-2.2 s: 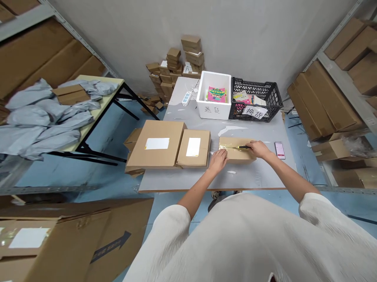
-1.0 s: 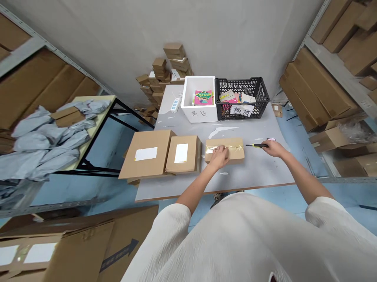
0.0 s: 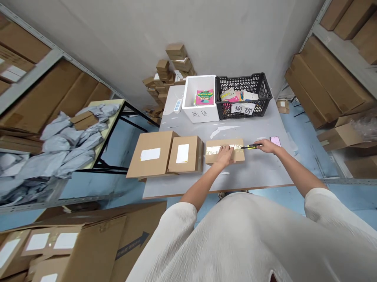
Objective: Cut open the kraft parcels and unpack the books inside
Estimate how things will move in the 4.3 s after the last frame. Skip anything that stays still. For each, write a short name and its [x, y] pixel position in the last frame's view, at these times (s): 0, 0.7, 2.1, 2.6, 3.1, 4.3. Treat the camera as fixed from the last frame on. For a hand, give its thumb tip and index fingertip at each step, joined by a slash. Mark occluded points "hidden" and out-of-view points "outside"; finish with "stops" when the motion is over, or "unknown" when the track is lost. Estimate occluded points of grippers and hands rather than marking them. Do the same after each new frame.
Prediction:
black and yellow utility knife: [252, 146] [257, 154] [253, 151] [253, 150] [256, 146] [237, 146]
left hand: [233, 162]/[234, 152] [233, 161]/[234, 150] [233, 147]/[233, 138] [233, 148]/[233, 140] [234, 149]/[232, 140] [219, 149]/[222, 146]
right hand: [257, 147]/[253, 147] [256, 155]/[256, 156] [255, 154]/[251, 150] [256, 153]/[253, 148] [258, 149]/[256, 143] [239, 151]/[239, 147]

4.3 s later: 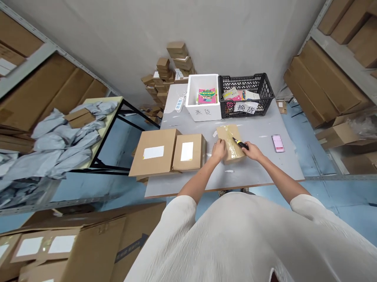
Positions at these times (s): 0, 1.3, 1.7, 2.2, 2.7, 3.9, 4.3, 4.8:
black and yellow utility knife: [241, 144] [248, 137] [254, 139] [258, 141] [252, 140] [259, 144] stops
left hand: [223, 147]/[226, 144] [231, 156]/[238, 141] [241, 154]/[242, 144] [239, 154]/[241, 144] [239, 155]/[241, 144] [239, 142]/[240, 134] stops
right hand: [243, 148]/[243, 145] [248, 141]/[249, 139] [255, 140]/[256, 142] [261, 142]/[259, 142] [257, 139]/[254, 139] [262, 145]/[260, 146] [260, 149]/[257, 145] [259, 148]/[256, 143]

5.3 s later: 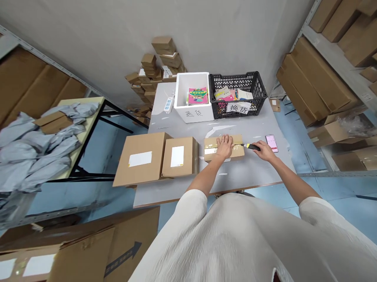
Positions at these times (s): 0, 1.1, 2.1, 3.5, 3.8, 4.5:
black and yellow utility knife: [252, 146] [253, 148] [255, 161] [254, 166] stops
left hand: [232, 145]/[232, 137] [222, 157]/[220, 147] [216, 161]/[205, 147] [221, 161]/[215, 153] unknown
right hand: [253, 150]/[250, 145] [252, 153]/[254, 151] [253, 157]/[253, 153] [242, 156]/[243, 148] [244, 158]/[245, 149] [245, 143]/[244, 141]

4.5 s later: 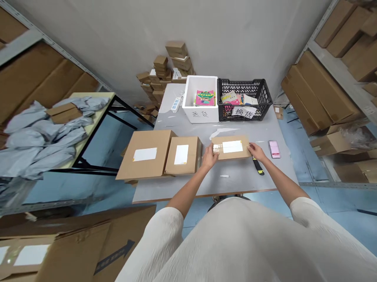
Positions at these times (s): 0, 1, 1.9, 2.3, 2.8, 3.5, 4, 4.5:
black and yellow utility knife: [257, 165] [262, 151] [213, 148] [212, 148] [214, 147] [232, 146] [251, 144] [267, 143]
left hand: [217, 153]/[213, 144] [218, 151]/[214, 143] [221, 150]/[216, 142] [221, 150]/[216, 142] [221, 151]/[216, 142] [218, 152]/[223, 145] stops
right hand: [249, 147]/[248, 144] [260, 156]/[261, 155] [228, 145]/[226, 144] [228, 145]/[227, 144] [229, 145]/[228, 144] [240, 144]/[239, 144] [254, 143]/[252, 143] [266, 142]/[264, 143]

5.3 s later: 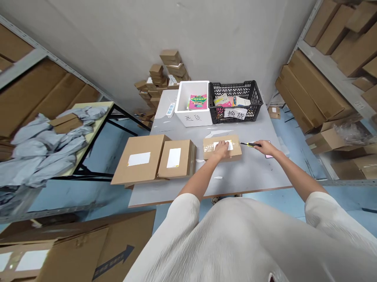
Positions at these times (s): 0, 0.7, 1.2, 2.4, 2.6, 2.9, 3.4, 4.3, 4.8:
black and yellow utility knife: [252, 144] [247, 142] [246, 144] [250, 147] [251, 150] [253, 146] [248, 148] [252, 143] [228, 140]
left hand: [229, 158]/[229, 146] [230, 159]/[231, 146] [229, 160]/[231, 146] [230, 160]/[231, 147] [230, 160]/[230, 147] [231, 148]/[229, 142] [229, 146]/[230, 139] [230, 147]/[229, 139] [223, 162]/[221, 149]
right hand: [255, 146]/[251, 146] [252, 142]/[250, 143] [249, 143]/[247, 144] [249, 149]/[249, 149] [251, 152]/[251, 152] [253, 148]/[254, 148] [250, 151]/[247, 147] [253, 146]/[252, 141] [229, 144]/[229, 141]

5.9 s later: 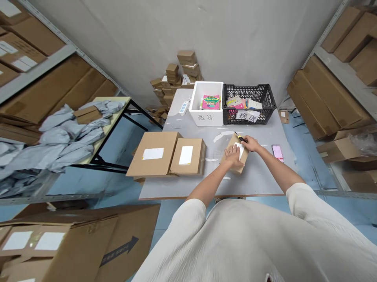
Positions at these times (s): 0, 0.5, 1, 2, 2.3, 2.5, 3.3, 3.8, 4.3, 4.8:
black and yellow utility knife: [242, 139] [249, 141] [255, 149] [257, 151] [257, 153] [258, 157] [257, 155] [260, 152] [258, 153] [255, 157]
left hand: [243, 166]/[240, 147] [232, 162]/[239, 148] [238, 163]/[239, 151] [237, 165]/[239, 153] [238, 164]/[239, 153] [238, 164]/[239, 152] [238, 152]/[240, 141] [239, 151]/[240, 142] [237, 152]/[237, 143] [232, 155]/[231, 148]
right hand: [241, 142]/[243, 141] [249, 146]/[250, 145] [255, 149]/[256, 153] [259, 153]/[256, 154] [256, 155]/[256, 155] [258, 157]/[259, 158] [258, 158]/[255, 153] [261, 156]/[260, 150] [259, 158]/[259, 154] [254, 162]/[257, 159]

